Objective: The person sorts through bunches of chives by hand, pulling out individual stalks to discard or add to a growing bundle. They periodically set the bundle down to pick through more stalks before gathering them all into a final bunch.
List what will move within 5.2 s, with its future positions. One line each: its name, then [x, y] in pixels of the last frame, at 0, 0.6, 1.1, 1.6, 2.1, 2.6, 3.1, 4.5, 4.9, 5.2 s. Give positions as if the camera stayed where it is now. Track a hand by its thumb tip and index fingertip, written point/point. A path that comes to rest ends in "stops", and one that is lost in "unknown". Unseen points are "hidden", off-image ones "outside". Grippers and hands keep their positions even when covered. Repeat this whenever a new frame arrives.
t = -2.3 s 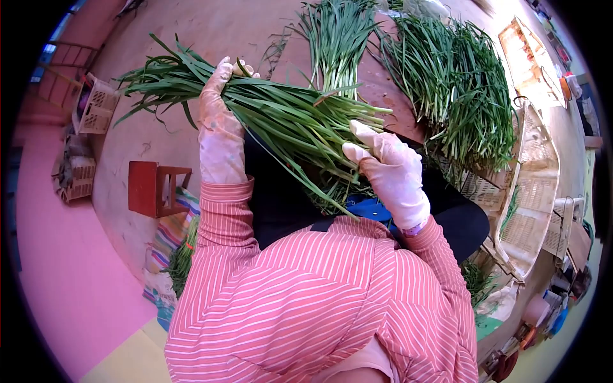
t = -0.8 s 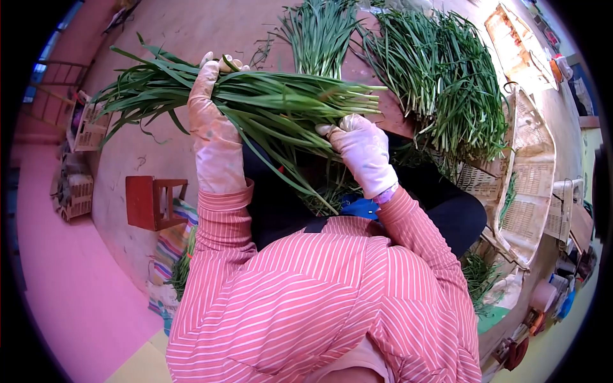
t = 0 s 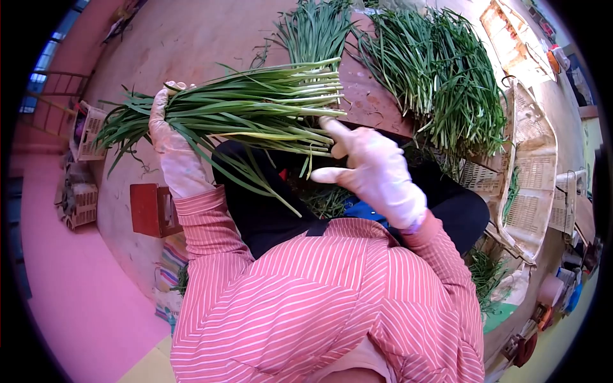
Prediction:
large bunch of chives: [225, 107] [222, 105] [209, 106] [208, 103] [210, 111] [223, 106] [239, 102] [382, 55] [376, 53] [377, 50]
left hand: [163, 92]/[170, 84] [163, 88]/[168, 83] [185, 79]/[186, 75] [195, 80]/[196, 73] [176, 86]/[181, 84] [177, 79]/[181, 76] [182, 78]/[185, 68] [360, 20]/[334, 5] [339, 68]/[303, 37] [319, 69]/[292, 37]
right hand: [324, 173]/[331, 120] [372, 156]/[376, 157] [322, 146]/[303, 161] [333, 146]/[308, 162] [352, 153]/[335, 170] [347, 154]/[353, 145] [355, 135]/[351, 147] [386, 57]/[424, 36] [333, 85]/[340, 64] [356, 86]/[362, 72]

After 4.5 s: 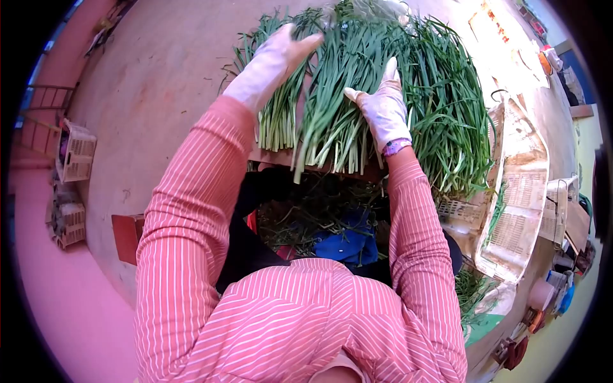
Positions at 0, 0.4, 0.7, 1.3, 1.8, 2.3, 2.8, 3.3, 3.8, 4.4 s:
large bunch of chives: [343, 91] [332, 88] [332, 83] [309, 98] stops
small bundle of chives: hidden hidden hidden hidden [290, 140] [254, 115] [266, 120] [291, 133] [270, 120] [268, 125]
left hand: [317, 48]/[289, 28] [297, 104]/[258, 69] [276, 106]/[246, 69] [269, 143]/[272, 139] [300, 174]/[305, 177] [268, 139]/[283, 137] [283, 135]/[299, 139] [304, 162]/[315, 167] [286, 137]/[297, 140] [284, 143]/[297, 140]
right hand: [350, 92]/[398, 60] [288, 128]/[297, 101] [315, 127]/[323, 108] [300, 180]/[315, 192] [276, 211]/[281, 207] [305, 230]/[315, 229] [323, 163]/[342, 176] [300, 180]/[291, 191] [309, 180]/[327, 194] [291, 194]/[296, 203]

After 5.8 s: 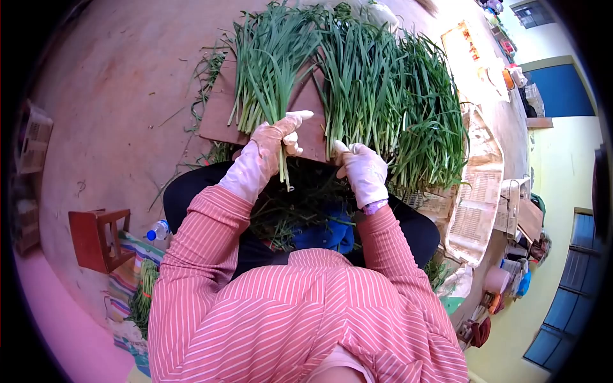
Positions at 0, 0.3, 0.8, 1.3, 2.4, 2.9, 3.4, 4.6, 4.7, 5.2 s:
small bundle of chives: [276, 103] [282, 103] [286, 107] [304, 121] [279, 103] [307, 119] [287, 105] [280, 101] [281, 101] [308, 118]
left hand: [298, 116]/[309, 115] [302, 119]/[312, 119] [308, 125]/[317, 128] [319, 142]/[325, 150] [304, 122]/[311, 123] [322, 144]/[324, 154] [306, 128]/[315, 128] [303, 126]/[306, 127] [303, 127]/[307, 127] [332, 151]/[332, 150]
right hand: [338, 144]/[343, 163] [331, 144]/[341, 163] [326, 147]/[340, 166] [310, 179]/[316, 192] [326, 148]/[343, 157] [320, 174]/[317, 183] [320, 196]/[318, 188] [324, 148]/[333, 160] [323, 153]/[334, 162] [372, 120]/[334, 110]

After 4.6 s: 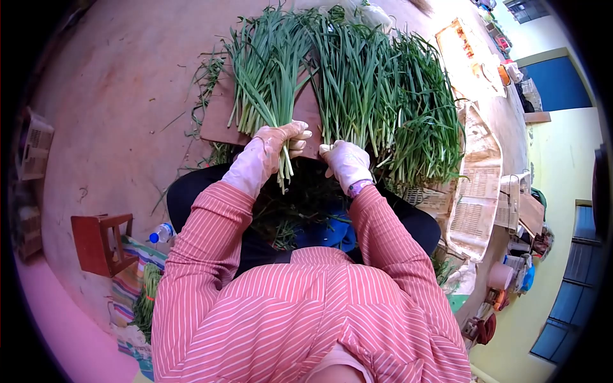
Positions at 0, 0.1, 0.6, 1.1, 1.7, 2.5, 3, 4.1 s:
small bundle of chives: [278, 101] [279, 102] [306, 117] [328, 123] [272, 96] [277, 100] [302, 110] [288, 110]
left hand: [300, 125]/[304, 126] [301, 126]/[305, 127] [329, 148]/[329, 147] [340, 170]/[338, 169] [306, 113]/[311, 114] [304, 118]/[305, 124] [314, 138]/[322, 143] [308, 140]/[313, 145]
right hand: [322, 147]/[331, 159] [321, 152]/[332, 161] [367, 116]/[330, 108] [344, 117]/[324, 105] [279, 168]/[286, 181] [320, 153]/[335, 162] [314, 160]/[310, 168] [305, 189]/[318, 194]

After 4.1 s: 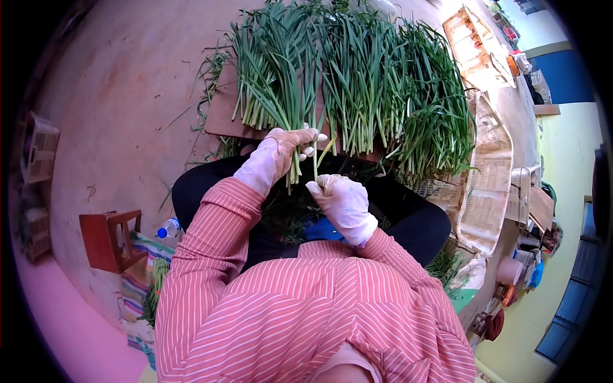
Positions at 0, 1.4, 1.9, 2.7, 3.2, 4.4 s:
small bundle of chives: [292, 101] [289, 100] [299, 104] [304, 99] [324, 47] [327, 46]
left hand: [313, 131]/[320, 135] [308, 122]/[317, 127] [318, 132]/[324, 133] [324, 129]/[329, 125] [359, 98]/[363, 69] [348, 88]/[354, 76]
right hand: [312, 182]/[325, 186] [311, 177]/[324, 184] [311, 157]/[316, 166] [301, 167]/[299, 182] [303, 128]/[303, 109] [298, 121]/[298, 112]

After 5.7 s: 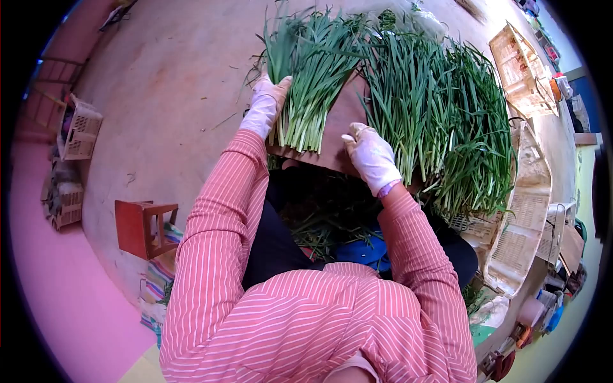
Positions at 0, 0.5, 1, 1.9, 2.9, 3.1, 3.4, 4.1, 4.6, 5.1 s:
small bundle of chives: [279, 77] [298, 82] hidden hidden hidden hidden hidden hidden hidden hidden
few chive stalks: hidden hidden hidden [375, 137] [374, 142] [366, 137] [355, 136] [351, 145] [361, 152] [366, 160]
left hand: [287, 76]/[269, 66] [310, 75]/[274, 62] [301, 76]/[265, 64] [369, 150]/[364, 161] [374, 159]/[370, 167] [366, 152]/[359, 160] [349, 147]/[358, 154] [353, 167]/[347, 170] [364, 181]/[358, 186] [368, 193]/[366, 202]
right hand: [348, 137]/[354, 133] [340, 137]/[343, 123] [392, 177]/[396, 173] [372, 173]/[369, 184] [365, 177]/[369, 185] [369, 181]/[373, 196] [375, 246]/[382, 249] [350, 190]/[341, 195] [359, 203]/[352, 204] [370, 205]/[355, 209]

